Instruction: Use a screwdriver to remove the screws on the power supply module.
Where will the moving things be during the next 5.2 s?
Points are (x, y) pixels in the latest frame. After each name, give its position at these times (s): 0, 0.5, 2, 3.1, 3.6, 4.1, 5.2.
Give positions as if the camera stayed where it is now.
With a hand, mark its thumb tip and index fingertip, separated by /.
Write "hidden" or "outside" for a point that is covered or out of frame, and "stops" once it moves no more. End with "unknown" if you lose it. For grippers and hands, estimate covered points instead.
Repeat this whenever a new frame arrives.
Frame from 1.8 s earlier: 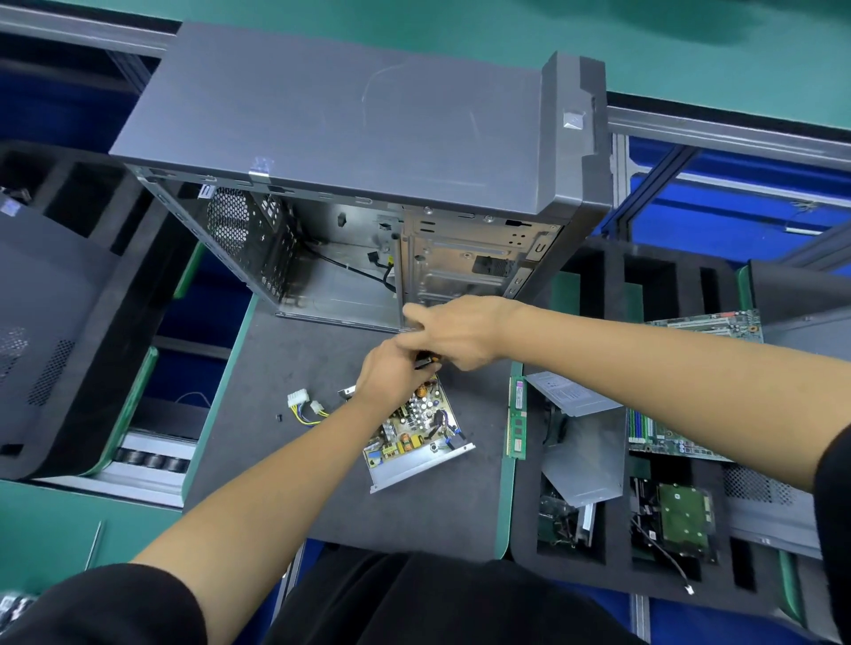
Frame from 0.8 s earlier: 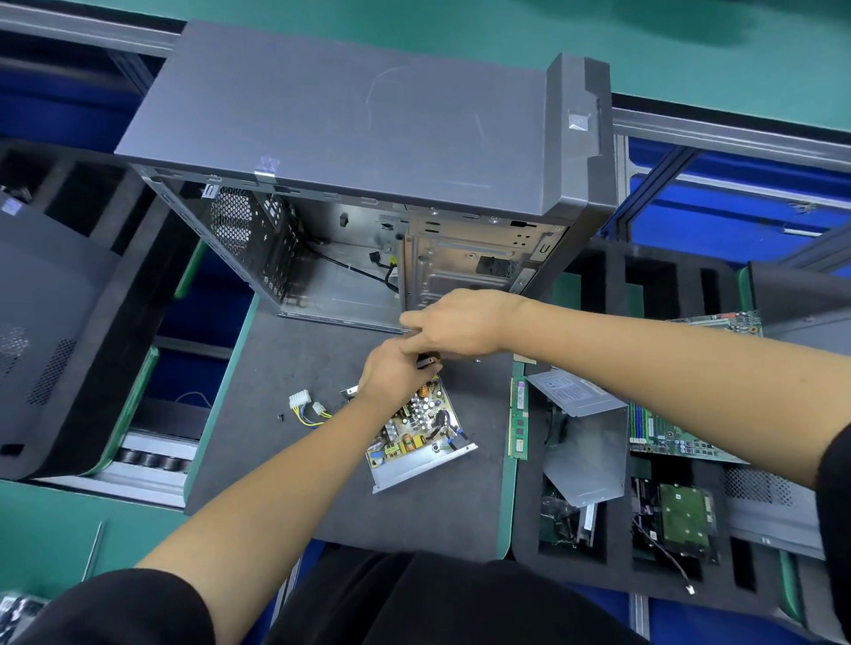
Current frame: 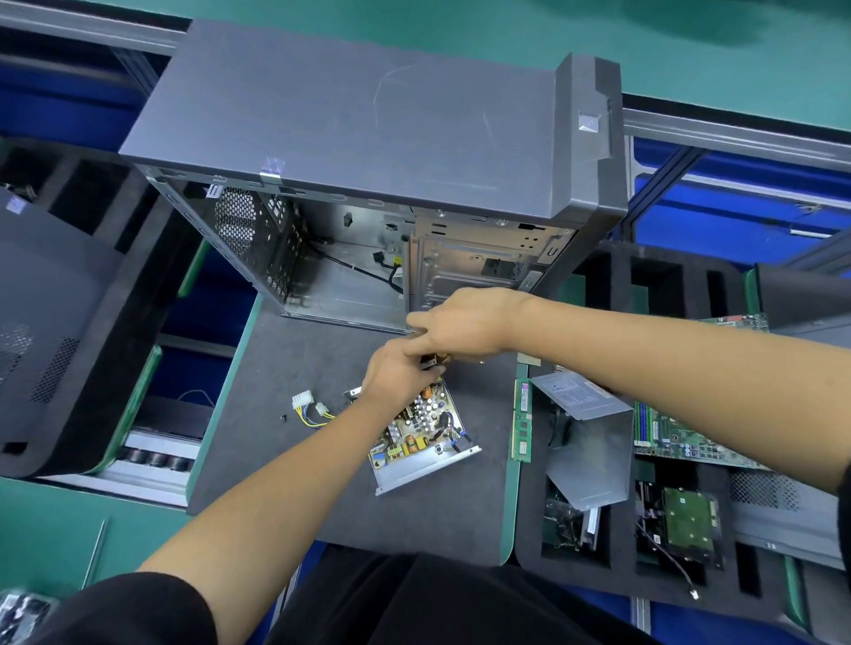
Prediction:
silver power supply module: (419, 434) (419, 433) (412, 429) (403, 440) (402, 438) (405, 442) (401, 432)
orange and black screwdriver: (429, 359) (431, 361) (434, 351) (437, 379) hidden hidden (487, 433)
left hand: (440, 367)/(430, 359) (439, 366)/(434, 352) (438, 363)/(426, 354) (444, 392)/(441, 376) (444, 390)/(442, 372) (439, 417)/(431, 369) (387, 382)/(393, 370)
right hand: (445, 345)/(412, 343) (444, 341)/(423, 338) (441, 346)/(434, 329) (448, 370)/(461, 353) unknown

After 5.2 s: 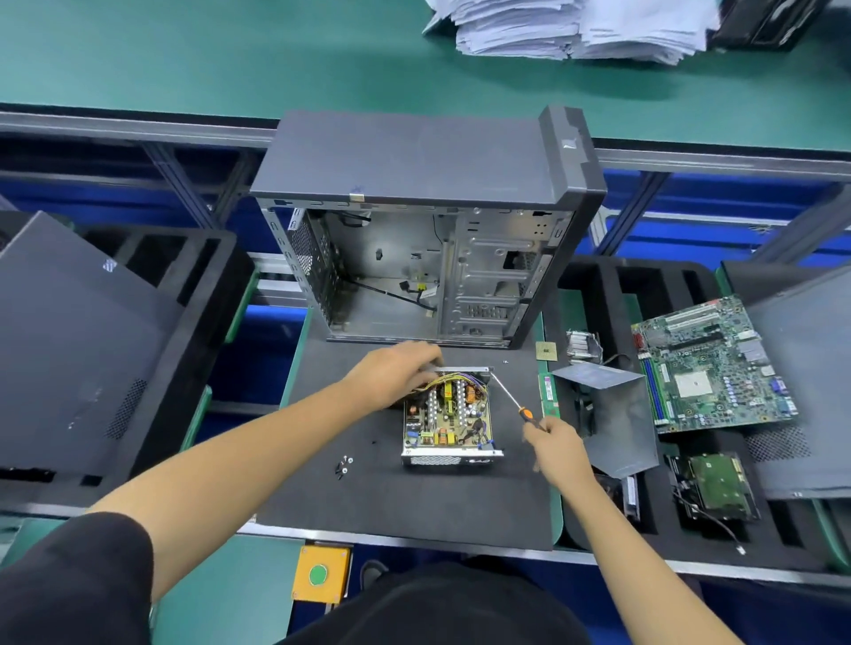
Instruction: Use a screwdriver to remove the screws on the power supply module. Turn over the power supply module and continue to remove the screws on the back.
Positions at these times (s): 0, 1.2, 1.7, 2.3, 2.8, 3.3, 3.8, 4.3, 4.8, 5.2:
silver power supply module: (449, 416) (457, 388) (458, 383) (458, 384) (462, 385) (462, 383) stops
orange and black screwdriver: (524, 412) (519, 349) (525, 342) (524, 343) (527, 345) (529, 344) (527, 345) (528, 344) stops
left hand: (433, 373)/(436, 363) (428, 356)/(425, 363) (330, 419)/(329, 412) (378, 441)/(378, 435) (466, 363)/(454, 356) (506, 372)/(505, 355) (499, 377)/(515, 362) (504, 373)/(518, 349) (506, 370)/(505, 343) (486, 341)/(467, 308)
right hand: (527, 432)/(537, 443) (502, 388)/(512, 379) (500, 381)/(511, 368) (501, 379)/(507, 368) (511, 387)/(518, 373) (510, 390)/(514, 375) (509, 389)/(510, 373) (510, 386)/(513, 376) (511, 388)/(516, 373) (521, 375)/(524, 371)

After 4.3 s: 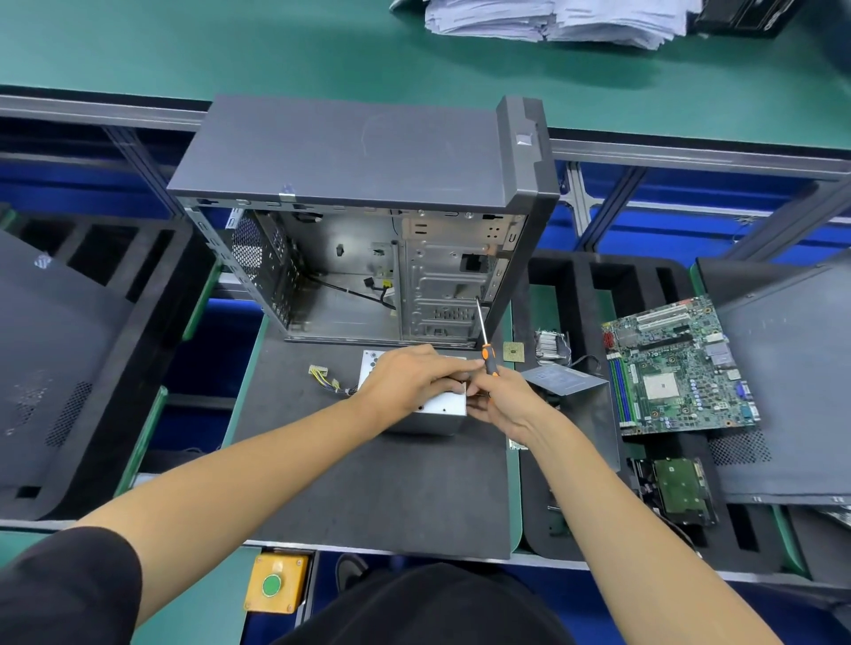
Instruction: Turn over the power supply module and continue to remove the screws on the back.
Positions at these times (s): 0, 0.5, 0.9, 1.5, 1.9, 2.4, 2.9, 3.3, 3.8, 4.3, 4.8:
orange and black screwdriver: (487, 350) (486, 348) (493, 348) (478, 358) (479, 354) (481, 346) (482, 343) (477, 333) (468, 326) (473, 315) (498, 317)
left hand: (460, 381)/(475, 357) (462, 378)/(462, 350) (442, 347)/(422, 314) (427, 338)/(423, 304) (430, 340)/(420, 305) (428, 344)/(428, 309) (425, 345)/(436, 312) (419, 334)/(419, 313) (413, 328)/(413, 307) (397, 312)/(405, 295) (461, 330)/(464, 351)
right hand: (468, 393)/(471, 383) (469, 396)/(474, 381) (480, 382)/(482, 378) (502, 377)/(504, 370) (504, 366)/(509, 361) (503, 356)/(513, 349) (504, 350)/(515, 344) (496, 343)/(496, 345) (494, 331)/(496, 322) (507, 320)/(507, 313) (533, 308)/(523, 304)

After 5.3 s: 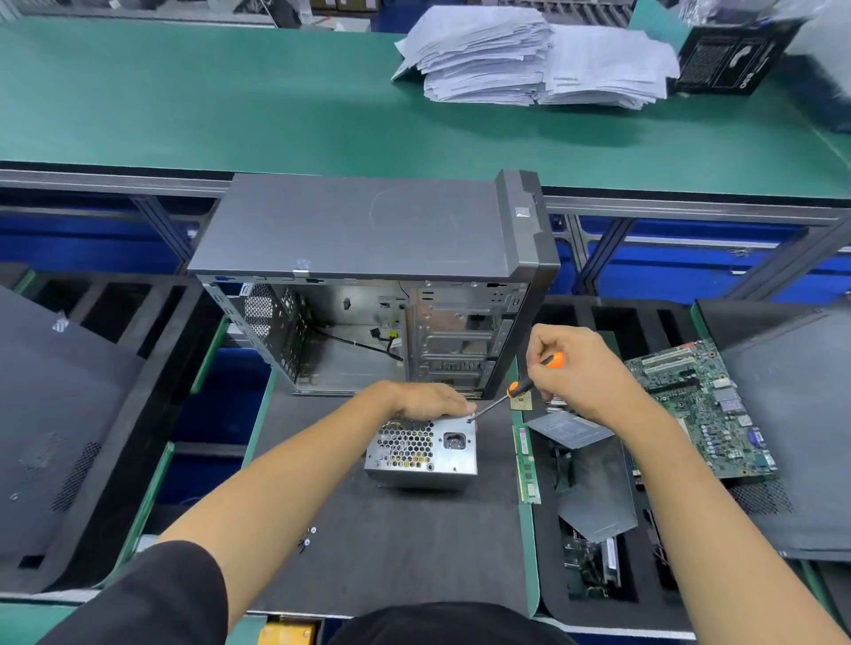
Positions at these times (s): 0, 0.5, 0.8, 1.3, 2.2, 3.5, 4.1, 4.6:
orange and black screwdriver: (513, 390) (512, 396) (508, 398) (506, 398) (499, 401) (477, 407) stops
left hand: (474, 405)/(471, 425) (473, 413)/(475, 429) (474, 413)/(479, 429) (474, 412)/(479, 428) (474, 412)/(478, 429) (475, 406)/(468, 418) (474, 397)/(460, 410) (463, 395)/(456, 405)
right hand: (541, 376)/(537, 372) (530, 375)/(531, 376) (526, 381)/(524, 379) (525, 381)/(522, 378) (512, 385)/(515, 381) (486, 398)/(472, 393) (476, 389)/(471, 380) (494, 405)/(462, 396)

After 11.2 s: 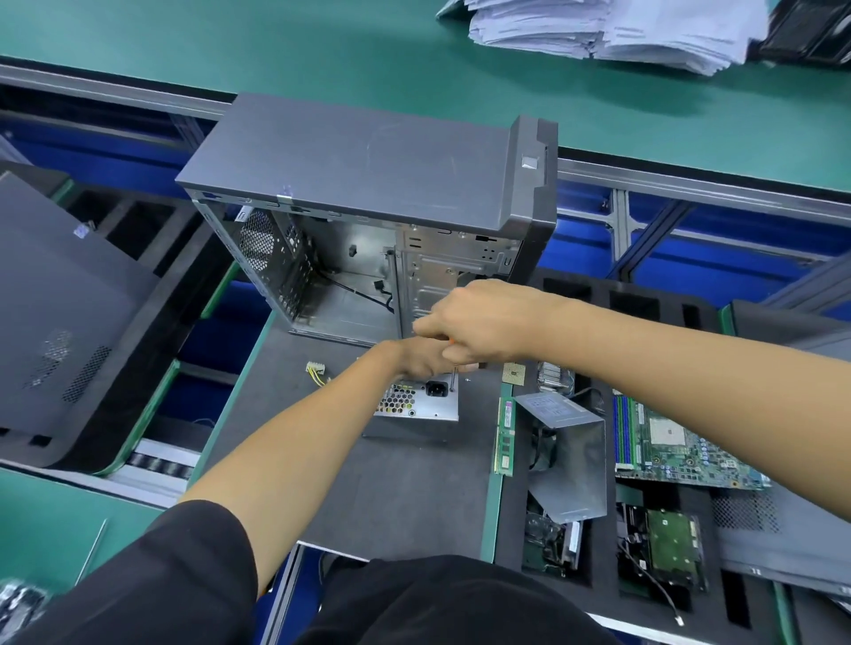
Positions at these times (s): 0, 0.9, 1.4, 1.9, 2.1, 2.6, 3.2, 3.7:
orange and black screwdriver: hidden (462, 350) (454, 343) (407, 347) (392, 364) stops
left hand: (477, 364)/(475, 357) (457, 359)/(446, 369) (446, 383)/(445, 386) (319, 351)/(310, 350) (270, 400)/(262, 399) (282, 433)/(279, 429) (272, 444)/(273, 418) (277, 470)/(280, 460)
right hand: (456, 341)/(450, 335) (465, 338)/(456, 334) (460, 331)/(452, 323) (434, 340)/(432, 332) (419, 372)/(418, 365) (426, 380)/(421, 369) (430, 379)/(424, 367) (420, 379)/(418, 367)

